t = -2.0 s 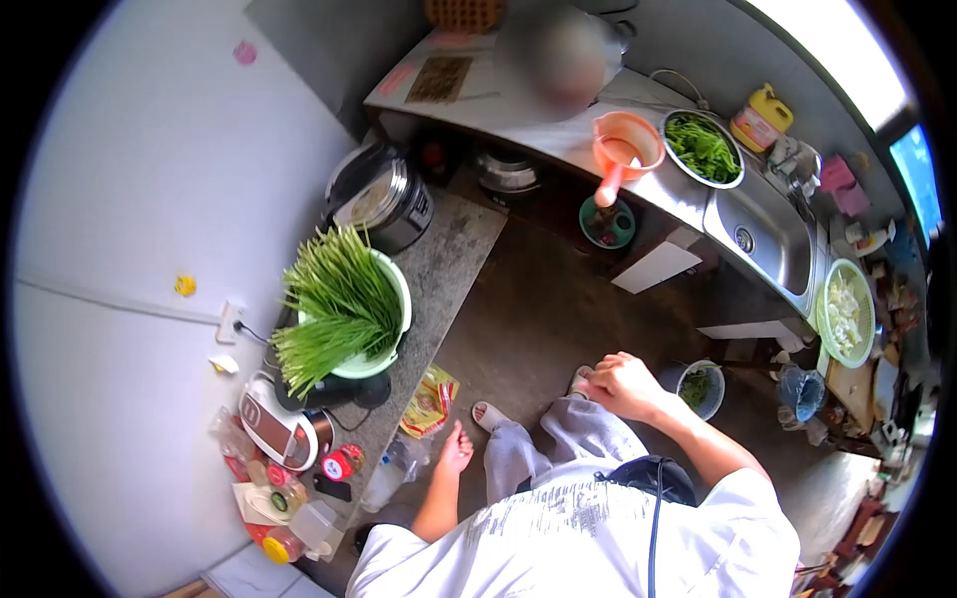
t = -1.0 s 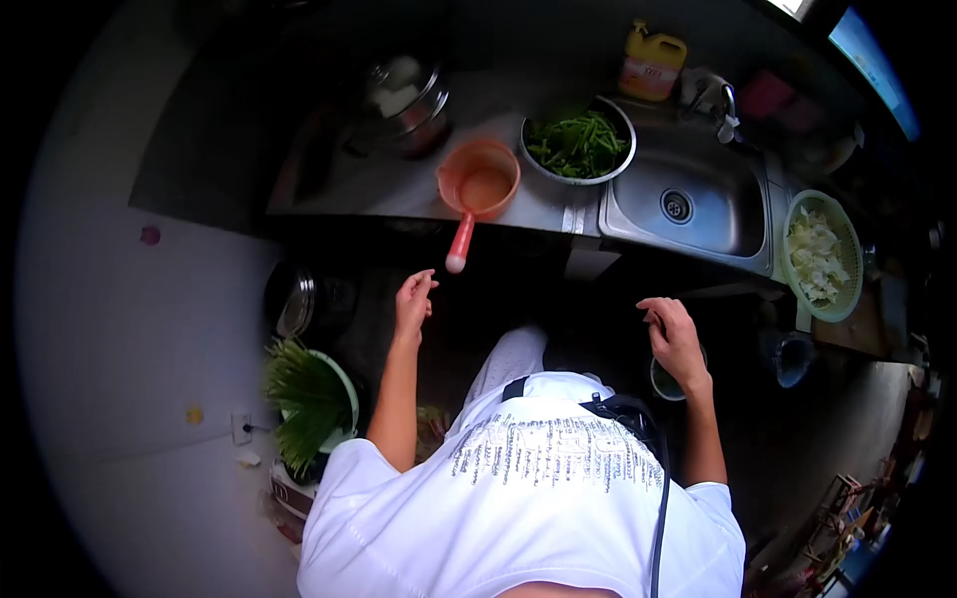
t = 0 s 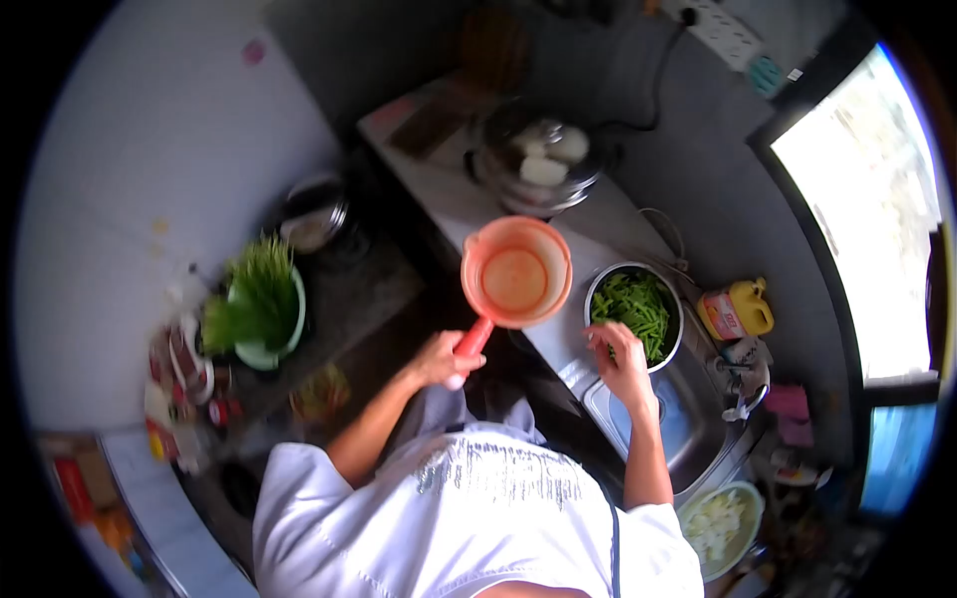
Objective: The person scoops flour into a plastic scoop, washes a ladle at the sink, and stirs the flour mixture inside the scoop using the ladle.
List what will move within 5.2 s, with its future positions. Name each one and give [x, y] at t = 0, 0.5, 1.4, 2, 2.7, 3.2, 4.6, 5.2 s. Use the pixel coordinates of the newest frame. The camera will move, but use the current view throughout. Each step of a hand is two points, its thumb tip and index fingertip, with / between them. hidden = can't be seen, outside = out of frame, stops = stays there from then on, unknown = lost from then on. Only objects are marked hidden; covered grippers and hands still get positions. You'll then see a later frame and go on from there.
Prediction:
orange plastic scoop: [516, 272] [372, 363] [303, 596] outside [179, 546] [156, 499] [165, 481] [168, 482]
left hand: [483, 360]/[468, 361] [388, 468]/[386, 470] outside outside [179, 577]/[183, 577] [148, 526]/[152, 527] [153, 496]/[155, 498] [157, 494]/[159, 496]
right hand: [602, 348]/[591, 335] [427, 378]/[412, 381] [268, 469]/[271, 467] [215, 516]/[219, 514] [183, 499]/[184, 499] [171, 458]/[176, 458] [190, 434]/[193, 432] [186, 425]/[188, 422]

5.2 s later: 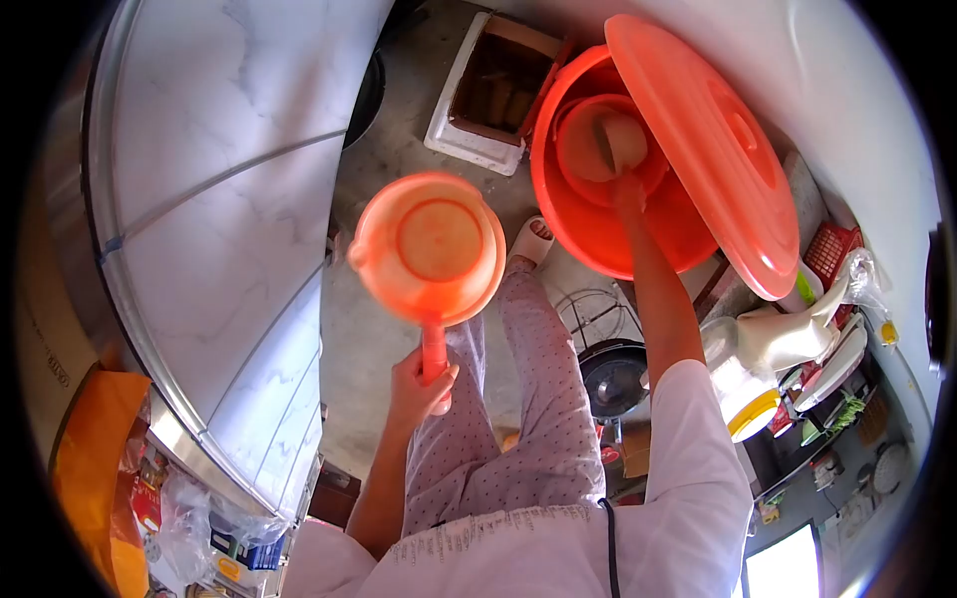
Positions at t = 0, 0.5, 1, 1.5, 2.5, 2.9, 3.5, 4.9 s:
orange plastic scoop: [429, 248] [437, 257] [409, 275] [310, 464] outside outside outside [365, 275]
green plastic scoop: [610, 145] [602, 145] [632, 222] outside hidden hidden hidden [606, 145]
left hand: [452, 367]/[444, 366] [459, 377]/[450, 376] [431, 404]/[422, 399] [353, 539]/[336, 507] outside/[308, 596] outside outside [410, 428]/[403, 421]
right hand: [620, 172]/[626, 169] [596, 164]/[597, 167] [677, 303]/[663, 297] outside outside outside outside [602, 160]/[600, 172]

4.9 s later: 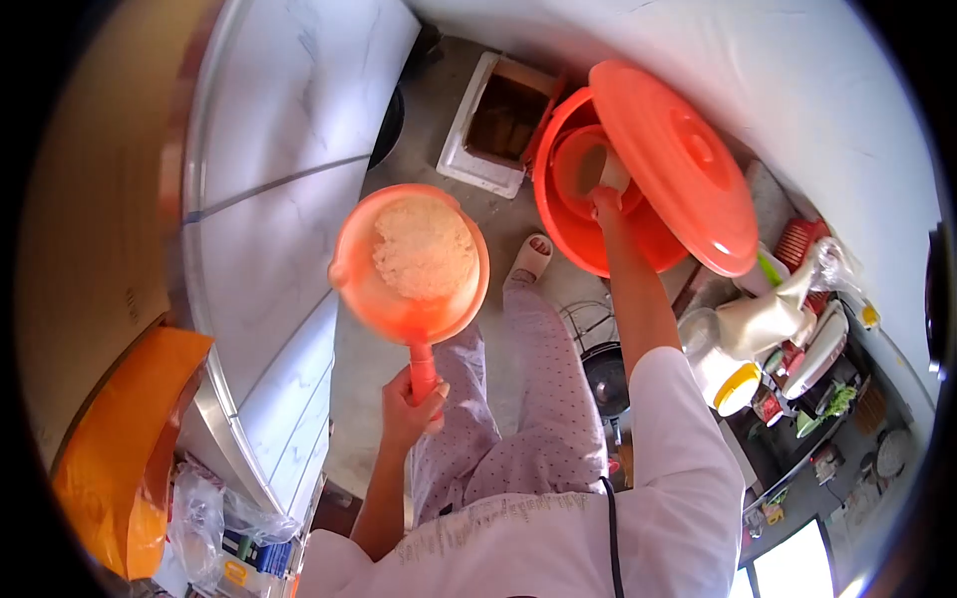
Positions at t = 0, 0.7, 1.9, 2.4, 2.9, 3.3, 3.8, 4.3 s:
orange plastic scoop: [410, 263] [405, 254] [383, 490] [377, 511] [401, 509] [396, 390] [409, 256] [428, 259]
red plastic bucket lid: [677, 163] [677, 163] [677, 163] [677, 163] [677, 163] [677, 163] [677, 163] [726, 181]
green plastic scoop: [594, 167] [592, 174] outside outside outside [628, 509] [592, 173] [629, 183]
left hand: [443, 387]/[436, 384] [434, 369]/[428, 367] [375, 540]/[363, 512] [374, 552]/[364, 525] [382, 553]/[369, 525] [384, 500]/[375, 471] [423, 390]/[413, 385] [440, 403]/[431, 399]
right hand: [590, 180]/[589, 191] [608, 206]/[607, 211] outside outside outside [652, 542]/[631, 529] [602, 195]/[595, 201] [724, 258]/[707, 248]

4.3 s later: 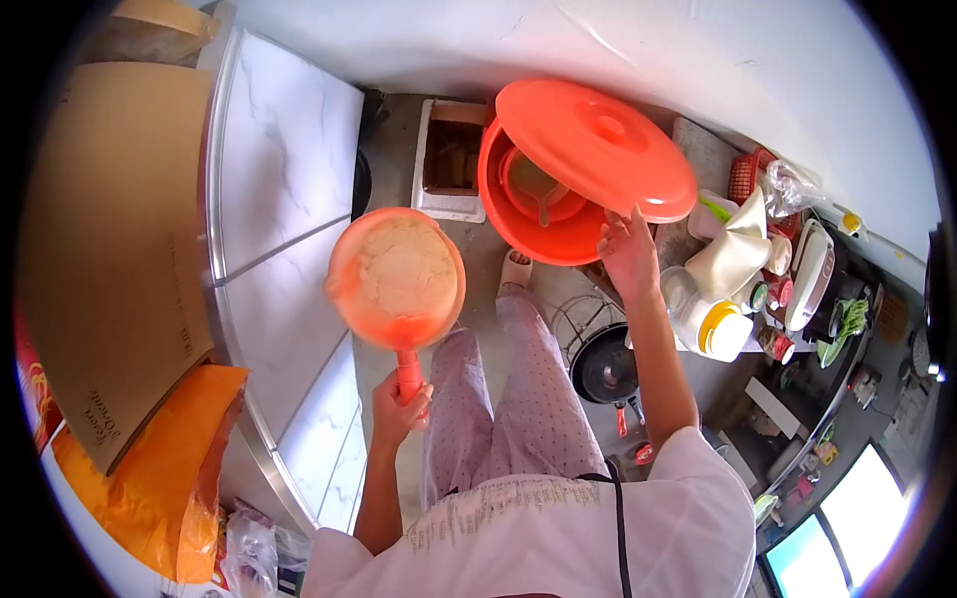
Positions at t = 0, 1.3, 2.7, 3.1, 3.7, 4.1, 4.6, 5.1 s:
orange plastic scoop: [396, 278] [555, 475] [737, 537] [790, 499] [846, 440] [860, 417] [850, 415] [843, 422]
red plastic bucket lid: [598, 147] [595, 197] [595, 197] [595, 197] hidden hidden hidden hidden
left hand: [429, 388]/[422, 386] [483, 519]/[475, 509] [728, 548]/[729, 540] [781, 513]/[781, 507] [841, 450]/[840, 442] [856, 429]/[856, 423] [852, 417]/[852, 411] [847, 418]/[847, 412]
right hand: [637, 210]/[621, 207] [528, 505]/[525, 505] [617, 538]/[615, 540] [731, 503]/[733, 502] [846, 454]/[847, 448] [858, 431]/[860, 425] [846, 431]/[847, 427] [834, 450]/[835, 450]

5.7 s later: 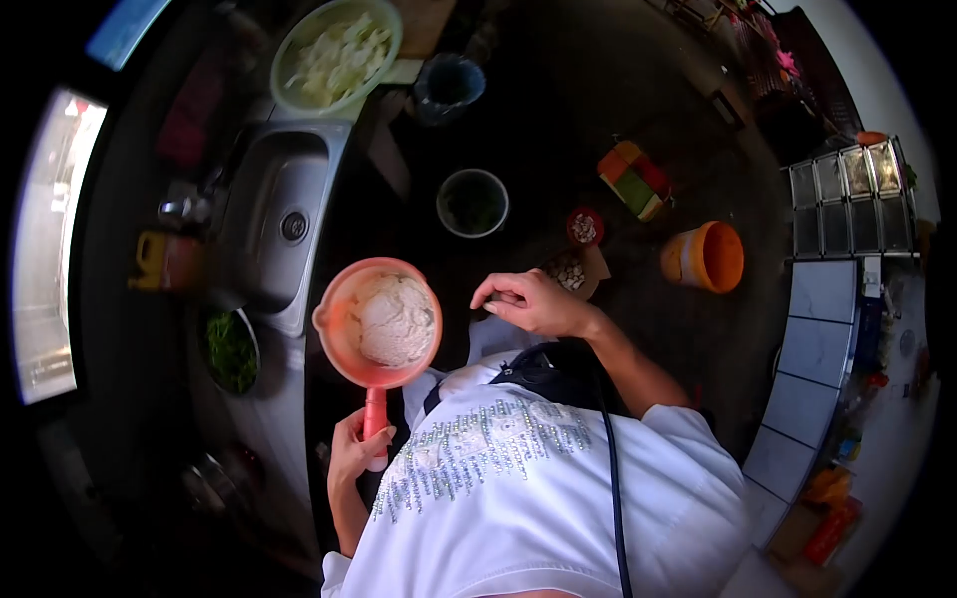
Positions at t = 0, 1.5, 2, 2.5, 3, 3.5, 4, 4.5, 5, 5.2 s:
orange plastic scoop: [380, 321] outside outside outside outside outside outside stops
left hand: [393, 432]/[386, 426] outside outside outside outside outside outside outside outside outside
right hand: [490, 308]/[478, 305] outside outside outside outside outside outside outside outside outside

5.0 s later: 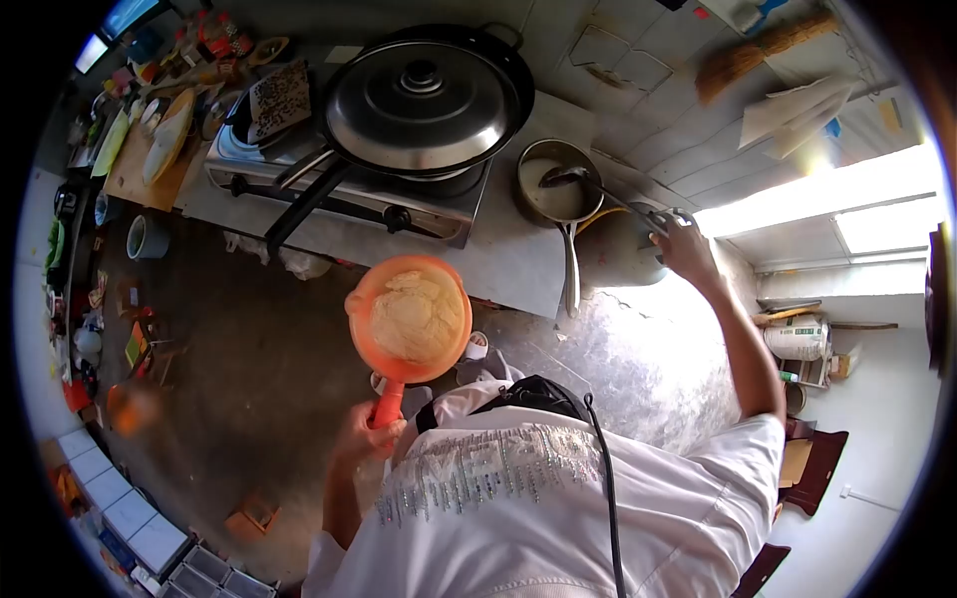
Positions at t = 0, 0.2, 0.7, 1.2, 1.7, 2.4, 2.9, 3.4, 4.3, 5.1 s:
orange plastic scoop: [410, 318] [375, 324] [291, 373] [236, 396] [219, 400] [157, 394] [98, 364] [61, 310] [60, 194] [79, 150]
long-handled metal ladle: [601, 190] [603, 208] [597, 222] [579, 248] [527, 302] [139, 312] [72, 305] [47, 266] [73, 172] [86, 154]
left hand: [403, 424]/[397, 421] [372, 430]/[368, 425] [308, 466]/[308, 460] [262, 476]/[263, 471] [248, 468]/[250, 468] [186, 439]/[191, 443] [111, 392]/[117, 397] [67, 332]/[71, 338] [57, 215]/[59, 218] [76, 165]/[79, 169]
right hand: [656, 237]/[669, 233] [641, 279]/[651, 283] [603, 294]/[603, 309] [582, 290]/[580, 315] [587, 419]/[561, 432] [155, 348]/[162, 365] [70, 309]/[72, 311] [45, 273]/[46, 275] [65, 192]/[64, 193] [75, 170]/[74, 172]

